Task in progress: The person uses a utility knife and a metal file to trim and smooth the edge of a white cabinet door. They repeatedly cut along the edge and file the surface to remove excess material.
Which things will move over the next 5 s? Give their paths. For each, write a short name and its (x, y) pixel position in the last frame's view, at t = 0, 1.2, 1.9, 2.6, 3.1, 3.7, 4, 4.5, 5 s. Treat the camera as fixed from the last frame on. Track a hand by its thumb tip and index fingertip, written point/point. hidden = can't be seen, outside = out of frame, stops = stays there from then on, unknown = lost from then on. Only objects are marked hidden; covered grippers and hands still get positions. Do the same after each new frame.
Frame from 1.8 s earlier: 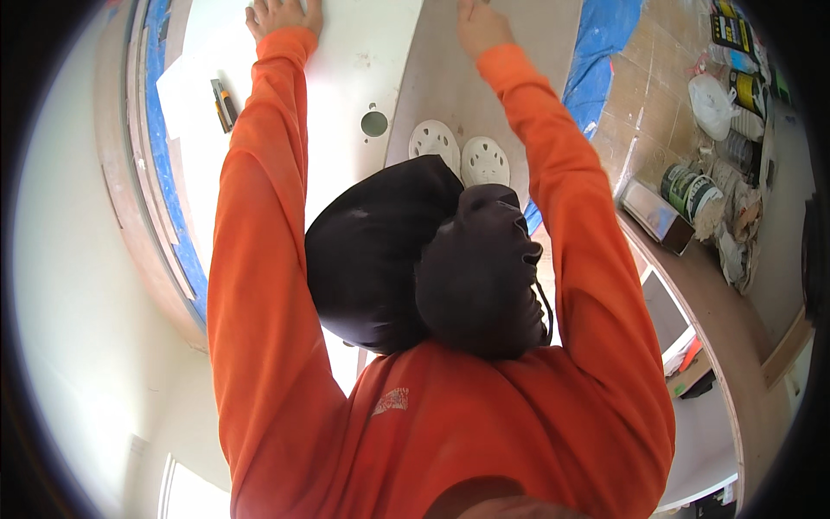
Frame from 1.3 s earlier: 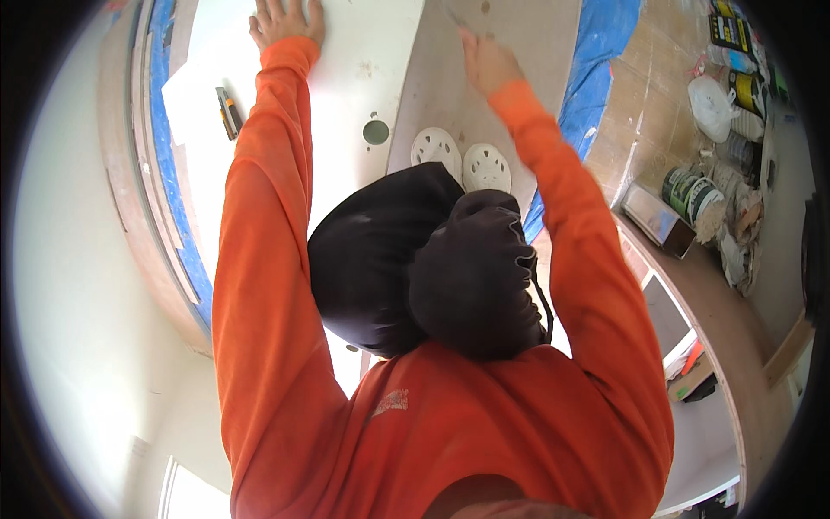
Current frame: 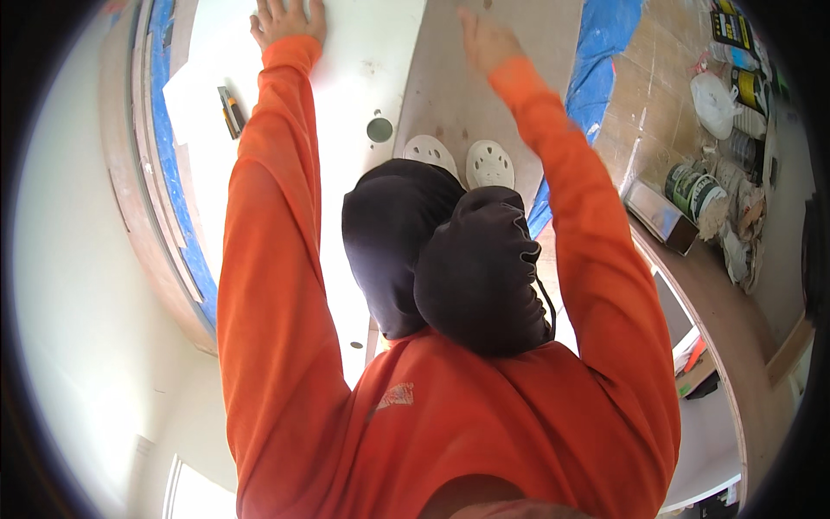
long metal file: hidden (448, 7) (447, 16) (441, 27) (456, 2) (429, 10) outside outside outside
right hand: (463, 22)/(472, 32) (452, 36)/(455, 41) (454, 38)/(463, 41) (458, 51)/(471, 55) (456, 17)/(471, 21) (451, 35)/(460, 43) (467, 4)/(470, 16) (462, 21)/(474, 35) (455, 29)/(459, 39)

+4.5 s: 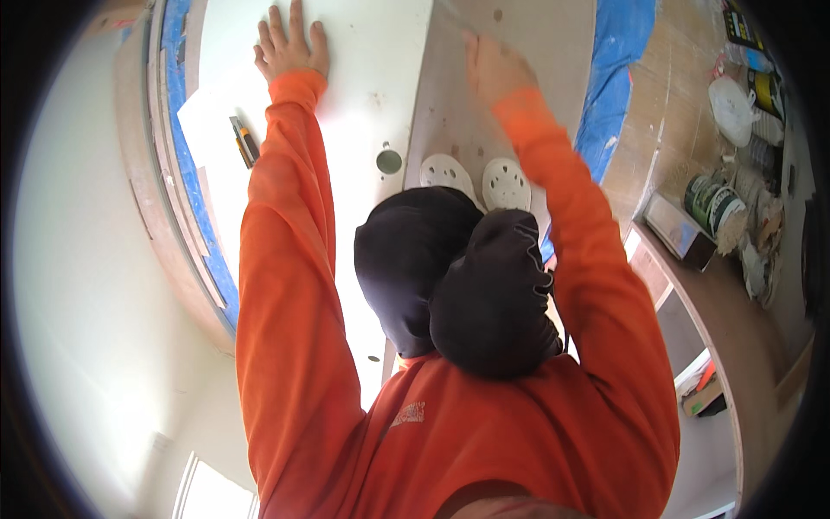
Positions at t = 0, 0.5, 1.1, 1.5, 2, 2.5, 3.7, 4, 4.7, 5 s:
long metal file: (450, 13) (437, 18) (449, 10) (450, 5) (451, 0) outside (416, 50) (437, 38) (421, 121) (428, 123)
right hand: (469, 42)/(483, 55) (463, 50)/(468, 59) (454, 39)/(452, 52) (457, 15)/(455, 33) (463, 18)/(464, 33) (455, 11)/(460, 23) (451, 98)/(457, 96) (450, 93)/(457, 94) (462, 168)/(468, 156) (451, 157)/(466, 159)

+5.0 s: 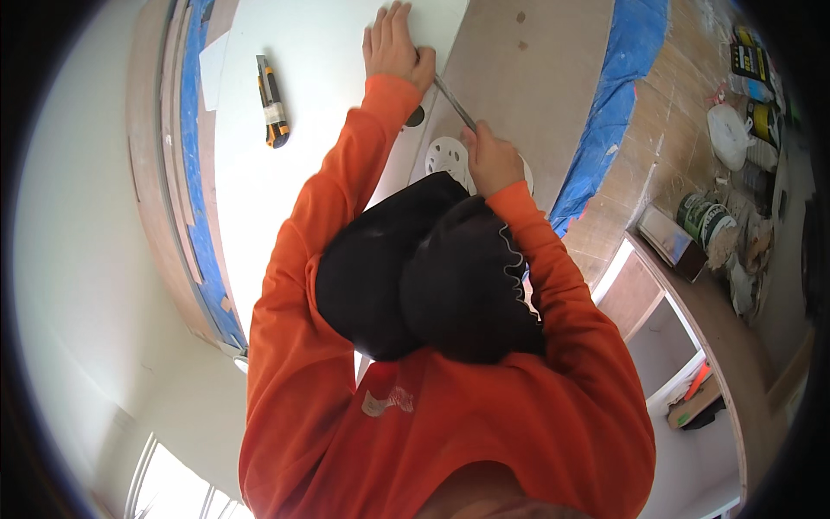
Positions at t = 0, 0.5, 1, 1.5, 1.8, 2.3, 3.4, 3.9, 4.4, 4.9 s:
long metal file: (447, 95) (454, 79) (470, 34) (457, 56) (465, 59) hidden (450, 71) (465, 42) (462, 54) (470, 28)
left hand: (432, 38)/(403, 1) (419, 11)/outside outside outside outside (388, 54)/(373, 21) (389, 69)/(375, 33) (391, 68)/(376, 31) unknown
right hand: (466, 128)/(479, 135) (482, 113)/(490, 116) (476, 71)/(481, 87) (481, 102)/(485, 115) (482, 101)/(490, 116) (529, 14)/(530, 8) (468, 113)/(479, 118) (480, 93)/(488, 103) (478, 100)/(485, 109) (472, 65)/(477, 74)

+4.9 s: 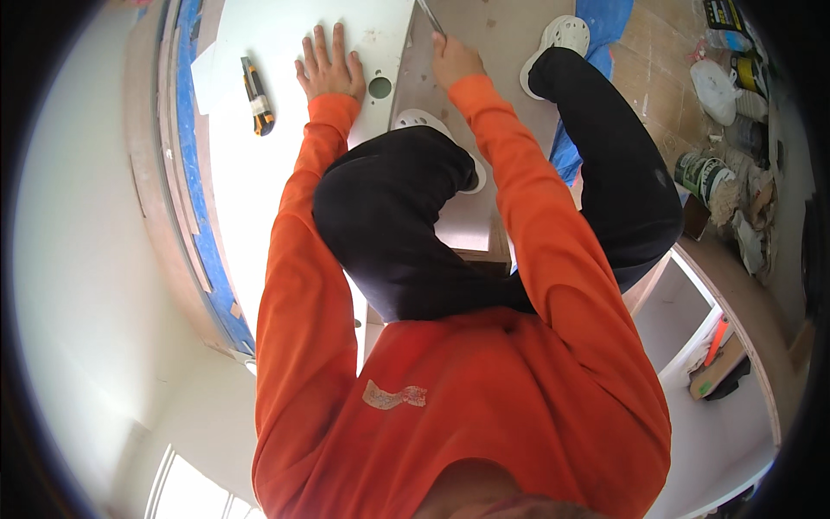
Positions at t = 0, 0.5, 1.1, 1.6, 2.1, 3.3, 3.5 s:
long metal file: (428, 13) (414, 33) (421, 37) (427, 15) (418, 32) (429, 81) (429, 84)
right hand: (433, 45)/(442, 55) (435, 68)/(444, 81) (435, 67)/(446, 76) (439, 51)/(450, 63) (442, 63)/(454, 66) (457, 127)/(466, 129) (455, 129)/(465, 134)

